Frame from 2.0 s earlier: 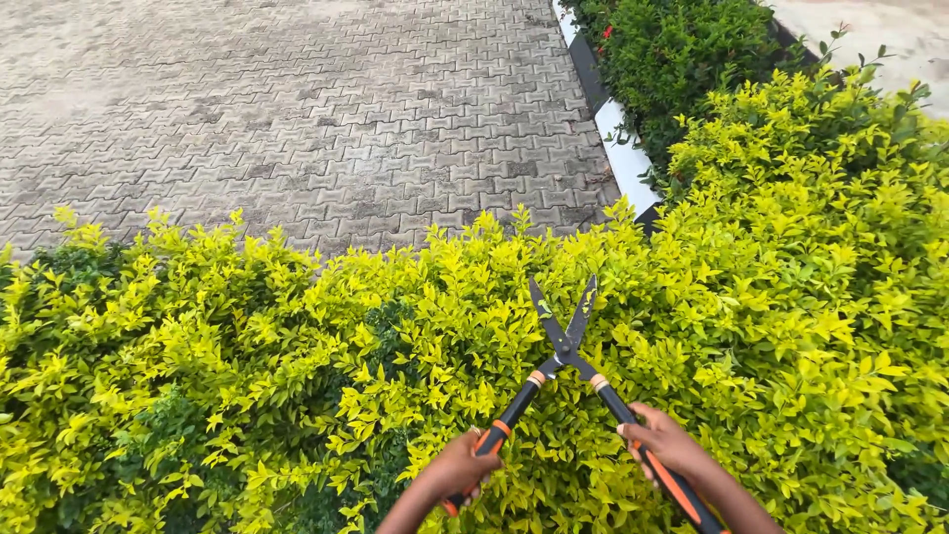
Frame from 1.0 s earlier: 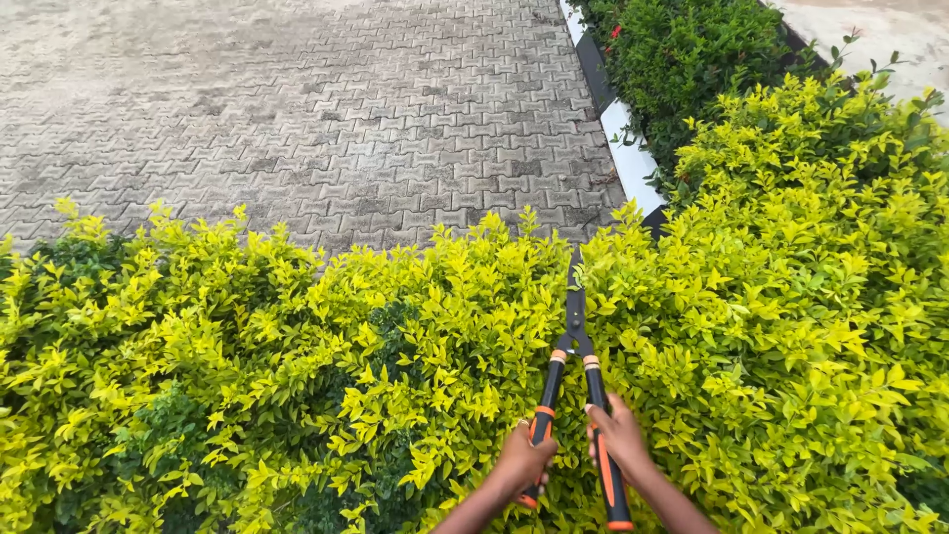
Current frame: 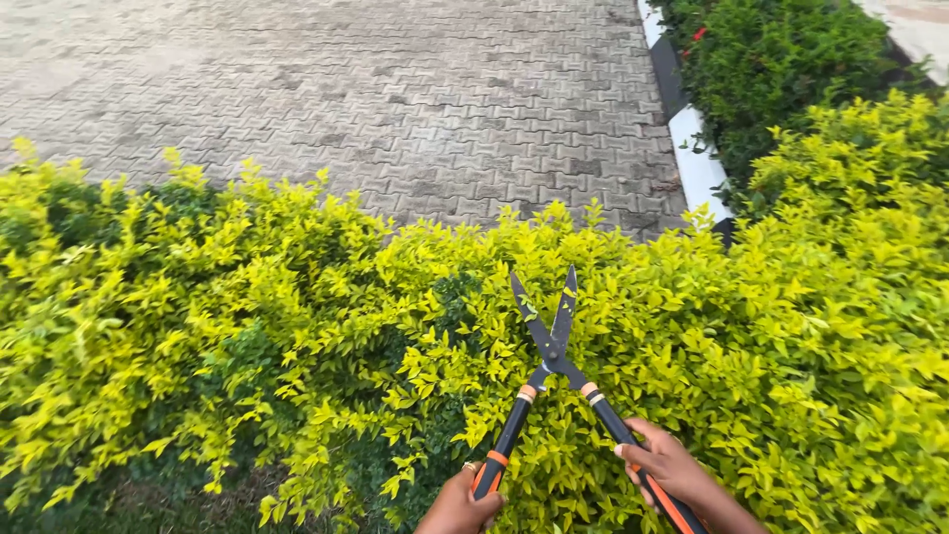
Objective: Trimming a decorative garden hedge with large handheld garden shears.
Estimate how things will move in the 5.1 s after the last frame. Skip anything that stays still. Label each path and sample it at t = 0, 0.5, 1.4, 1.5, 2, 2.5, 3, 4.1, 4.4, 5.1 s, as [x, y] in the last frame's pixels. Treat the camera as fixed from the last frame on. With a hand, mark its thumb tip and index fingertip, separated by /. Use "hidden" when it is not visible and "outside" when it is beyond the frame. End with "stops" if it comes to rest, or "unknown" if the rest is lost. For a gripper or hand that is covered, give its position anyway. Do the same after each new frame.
black and orange hedge shears: [555, 360] [521, 372] [528, 356] [529, 352] [523, 369] [479, 404] [380, 453] [295, 466] [278, 440] [236, 388]
left hand: [499, 498]/[493, 476] [483, 512]/[476, 489] [527, 486]/[518, 475] [531, 488]/[520, 471] [527, 517]/[509, 494] outside/[460, 528] outside outside outside outside
right hand: [621, 451]/[612, 437] [584, 455]/[577, 443] [563, 440]/[562, 435] [567, 440]/[563, 431] [581, 456]/[575, 446] [571, 469]/[559, 454] [477, 511]/[466, 494] [392, 493]/[382, 484] [377, 469]/[366, 457] [325, 434]/[320, 422]

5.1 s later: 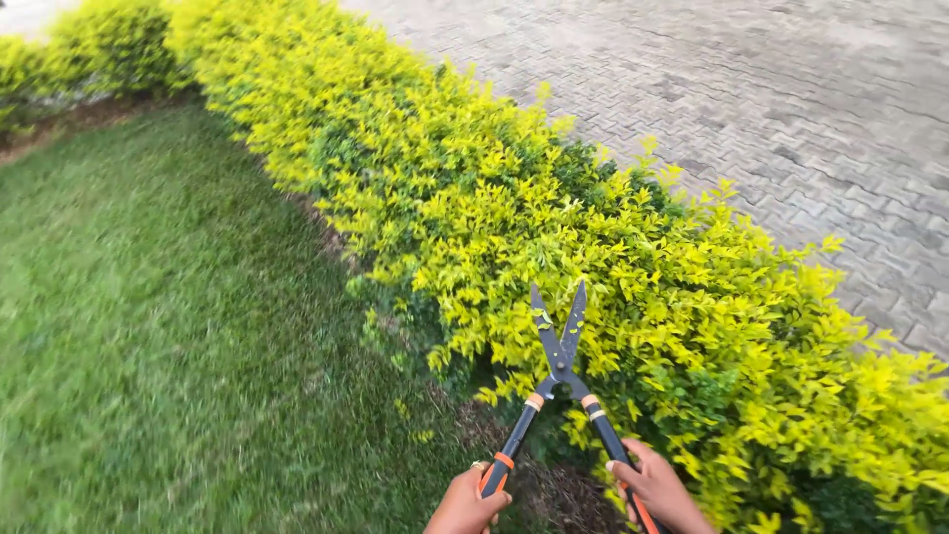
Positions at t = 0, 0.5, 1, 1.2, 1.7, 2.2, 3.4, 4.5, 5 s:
black and orange hedge shears: [562, 372] [563, 346] [587, 320] [589, 317] [596, 334] [602, 348] [554, 303] [598, 314] [574, 310]
left hand: [503, 496]/[491, 469] [484, 441]/[483, 427] [509, 410]/[508, 397] [506, 401]/[501, 395] [542, 439]/[536, 430] [557, 471]/[553, 453] [497, 404]/[495, 391] [546, 416]/[546, 407] [481, 403]/[490, 391]
right hand: [613, 468]/[607, 450] [593, 441]/[591, 427] [609, 409]/[613, 395] [616, 407]/[615, 393] [604, 422]/[603, 415] [610, 433]/[609, 428] [588, 381]/[585, 373] [594, 397]/[594, 394] [614, 407]/[612, 390]

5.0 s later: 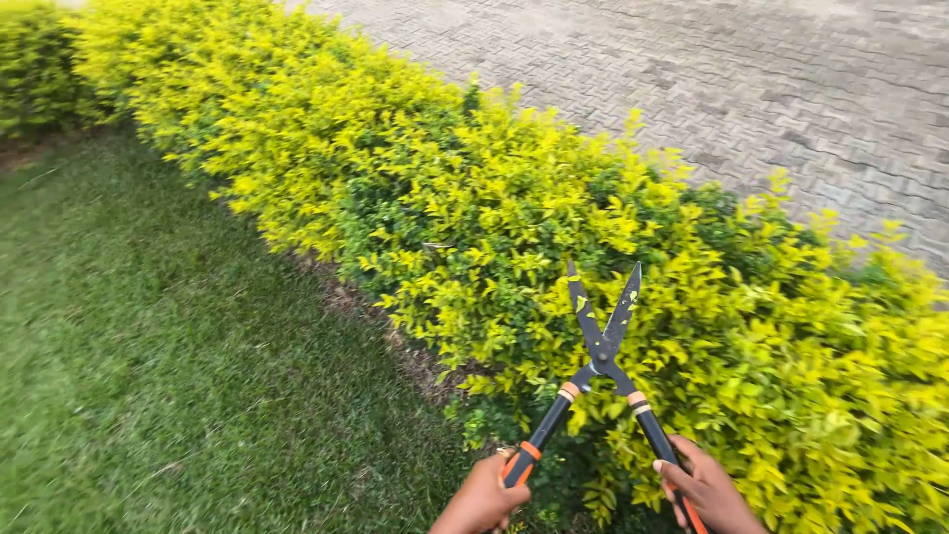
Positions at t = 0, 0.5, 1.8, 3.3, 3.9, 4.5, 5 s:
black and orange hedge shears: [602, 363] [510, 350] [395, 329] [355, 322] [341, 335] [353, 335] [375, 335]
left hand: [522, 495]/[526, 475] [457, 493]/[457, 472] [422, 455]/[396, 435] [351, 348]/[365, 345] [339, 361]/[353, 357] [352, 363]/[365, 357] [370, 364]/[382, 359]
right hand: [661, 469]/[651, 445] [582, 432]/[572, 412] [470, 383]/[459, 361] [410, 340]/[409, 328] [344, 288]/[330, 255] [299, 294]/[285, 254] [300, 297]/[294, 302]

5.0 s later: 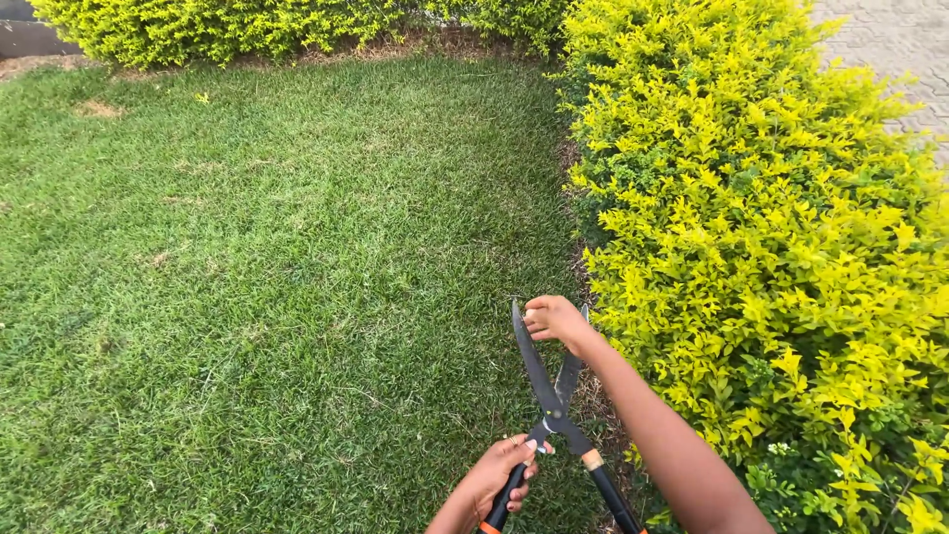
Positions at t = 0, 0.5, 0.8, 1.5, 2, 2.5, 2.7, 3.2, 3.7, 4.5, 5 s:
black and orange hedge shears: [558, 420] [560, 419] [553, 416] [548, 393] [547, 388] [532, 371] [540, 355] [564, 318] [565, 309] [575, 256] [566, 231]
left hand: [531, 443]/[545, 447] [534, 442]/[548, 446] [530, 440]/[544, 443] [527, 422]/[531, 426] [526, 411]/[537, 412] [510, 397]/[522, 397] [511, 378]/[510, 384] [504, 361]/[531, 351] [496, 375]/[524, 343] [505, 338]/[516, 325] [488, 297]/[502, 288]
right hand: [528, 318]/[521, 315] [535, 301]/[533, 302] [546, 297]/[548, 301] [545, 421]/[546, 385] [588, 414]/[584, 398] [574, 440]/[568, 412] [574, 425]/[569, 398] [585, 393]/[586, 368] [579, 382]/[582, 361] [584, 327]/[590, 305] [565, 294]/[575, 278]

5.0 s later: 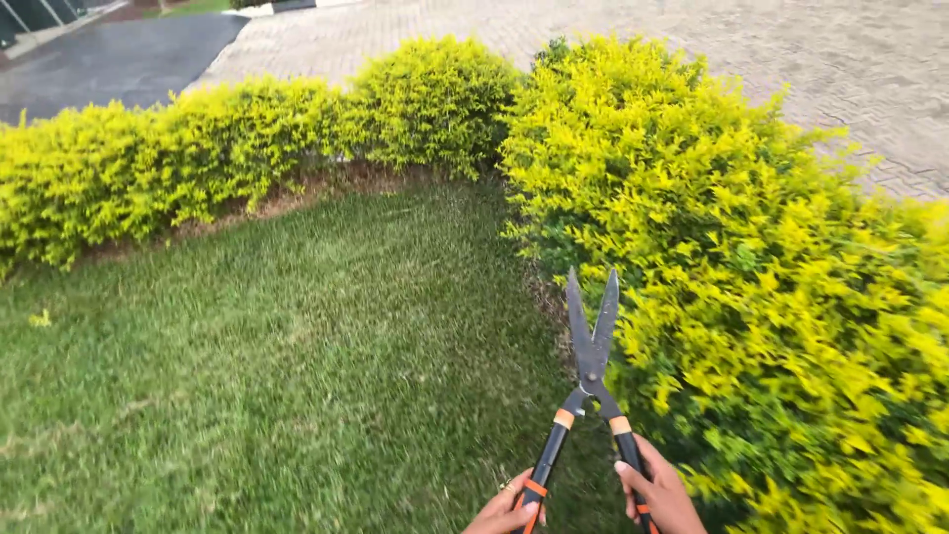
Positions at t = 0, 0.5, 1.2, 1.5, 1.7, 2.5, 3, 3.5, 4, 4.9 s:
black and orange hedge shears: [590, 383] [585, 371] [591, 358] [610, 355] [610, 357] [613, 338] [630, 317] [631, 311] [628, 314] [655, 309]
left hand: [531, 504]/[538, 473] [538, 494]/[526, 470] [536, 483]/[528, 459] [549, 475]/[540, 452] [548, 469]/[539, 450] [543, 414]/[544, 392] [546, 378]/[556, 357] [563, 396]/[567, 364] [570, 411]/[574, 376] [549, 359]/[565, 340]
right hand: [622, 471]/[622, 438] [610, 454]/[610, 425] [621, 441]/[619, 411] [637, 439]/[638, 403] [635, 439]/[643, 403] [622, 409]/[631, 388] [626, 382]/[638, 366] [621, 368]/[636, 352] [619, 369]/[637, 350] [658, 382]/[667, 362]

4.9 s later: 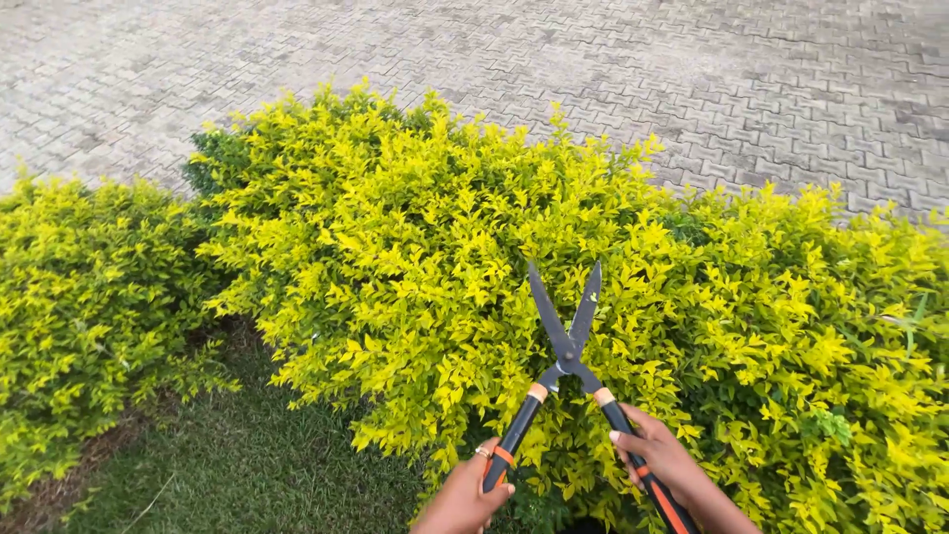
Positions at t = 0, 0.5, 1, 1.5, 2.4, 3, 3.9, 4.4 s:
black and orange hedge shears: [568, 362] [541, 315] [526, 310] [532, 331] [581, 314] [612, 372] [606, 339] [604, 341]
left hand: [505, 493]/[501, 449] [501, 428]/[497, 405] [506, 433]/[486, 397] [534, 459]/[507, 427] [561, 447]/[553, 406] [506, 463]/[516, 420] [546, 442]/[543, 403] [559, 456]/[555, 415]
right hand: [617, 441]/[605, 407] [573, 382]/[567, 364] [551, 377]/[550, 352] [567, 389]/[565, 365] [591, 393]/[591, 365] [649, 480]/[646, 437] [610, 420]/[618, 395] [604, 418]/[609, 397]

